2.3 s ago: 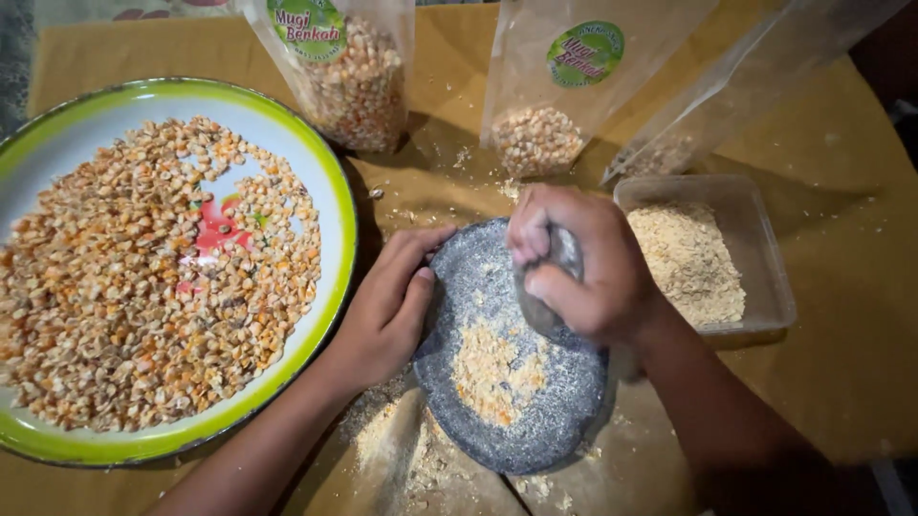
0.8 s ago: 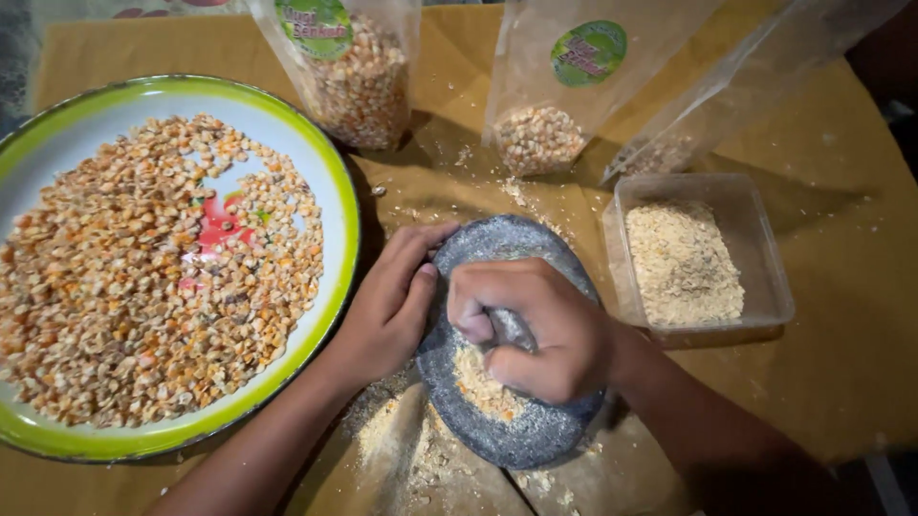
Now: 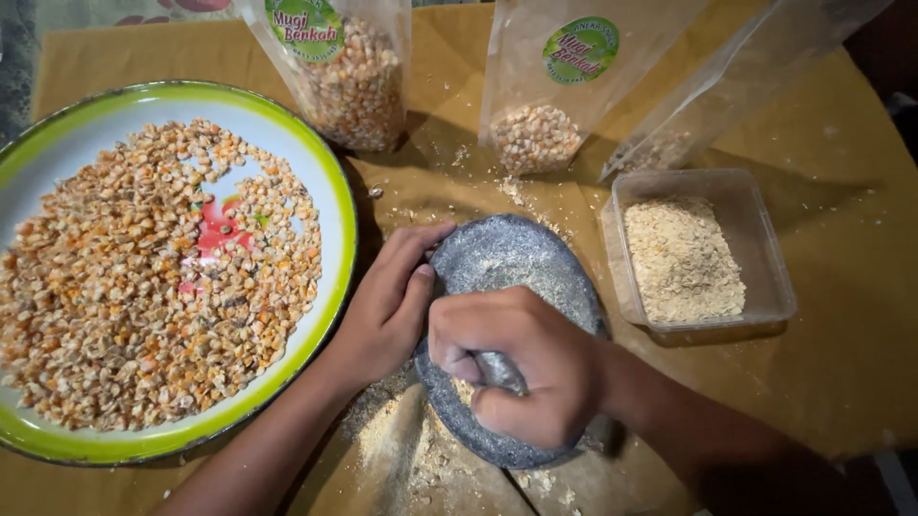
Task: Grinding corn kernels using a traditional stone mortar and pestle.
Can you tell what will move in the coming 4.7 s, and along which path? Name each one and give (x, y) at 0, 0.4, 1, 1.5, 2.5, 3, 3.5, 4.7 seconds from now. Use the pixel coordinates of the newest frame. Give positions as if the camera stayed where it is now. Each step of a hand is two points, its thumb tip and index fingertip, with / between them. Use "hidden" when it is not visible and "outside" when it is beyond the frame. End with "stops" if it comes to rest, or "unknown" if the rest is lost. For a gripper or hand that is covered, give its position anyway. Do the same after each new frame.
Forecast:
grey stone pestle: (499, 373) (506, 343) (554, 270) (553, 293) (544, 295) (518, 316) (509, 352) (509, 376)
left hand: (430, 264)/(453, 228) (428, 265)/(452, 225) (422, 269)/(455, 227) (423, 268)/(455, 226) (431, 264)/(454, 225) (462, 340)/(460, 229) (480, 397)/(452, 231) (491, 422)/(452, 227)
right hand: (494, 391)/(486, 380) (488, 357)/(499, 341) (534, 264)/(537, 256) (548, 302)/(535, 299) (537, 311)/(539, 299) (488, 320)/(514, 295) (490, 379)/(524, 325) (504, 414)/(480, 346)

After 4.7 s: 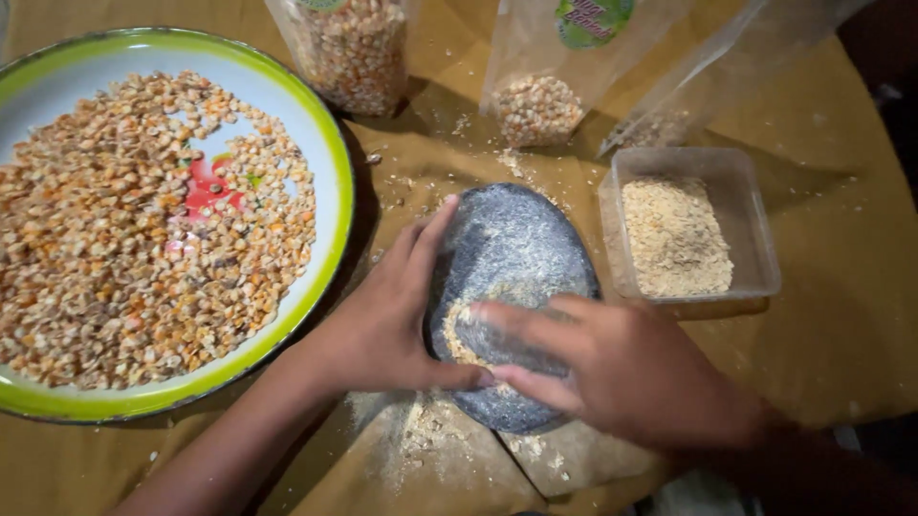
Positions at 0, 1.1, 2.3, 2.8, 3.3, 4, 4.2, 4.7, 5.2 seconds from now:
grey stone pestle: (508, 341) (484, 314) (564, 306) (508, 328) (503, 343) (540, 308) (516, 319) (499, 344) (518, 238)
left hand: (487, 388)/(454, 192) (487, 369)/(443, 196) (476, 426)/(459, 203) (488, 402)/(451, 199) (486, 424)/(454, 197) (489, 423)/(457, 200) (487, 419)/(455, 204) stops
right hand: (502, 378)/(480, 311) (478, 341)/(454, 283) (539, 323)/(540, 254) (483, 347)/(486, 280) (475, 364)/(477, 301) (512, 325)/(517, 264) (494, 336)/(496, 274) (476, 355)/(476, 304) (502, 248)/(504, 201)

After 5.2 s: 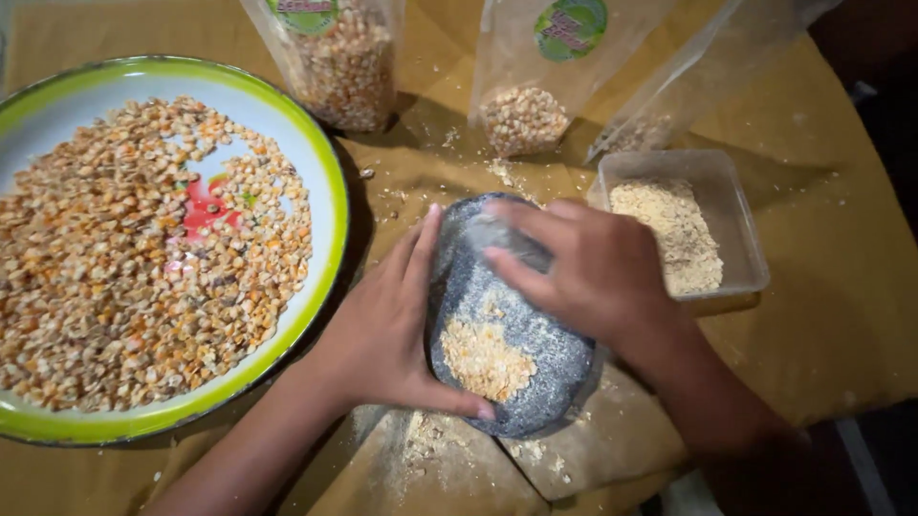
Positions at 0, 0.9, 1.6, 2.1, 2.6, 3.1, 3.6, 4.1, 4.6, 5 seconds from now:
grey stone pestle: (509, 244) (490, 343) (480, 351) (482, 365) (489, 349) (562, 305) (493, 346) (525, 286) (500, 328) (490, 346)
left hand: (488, 417)/(434, 207) (484, 422)/(432, 210) (482, 430)/(431, 215) (477, 440)/(438, 209) (479, 434)/(438, 211) stops
right hand: (494, 254)/(494, 208) (465, 359)/(462, 314) (462, 357)/(462, 309) (462, 378)/(465, 325) (465, 360)/(471, 304) (536, 313)/(555, 257) (471, 359)/(476, 302) (501, 299)/(510, 246) (477, 354)/(482, 285) (473, 372)/(473, 306)

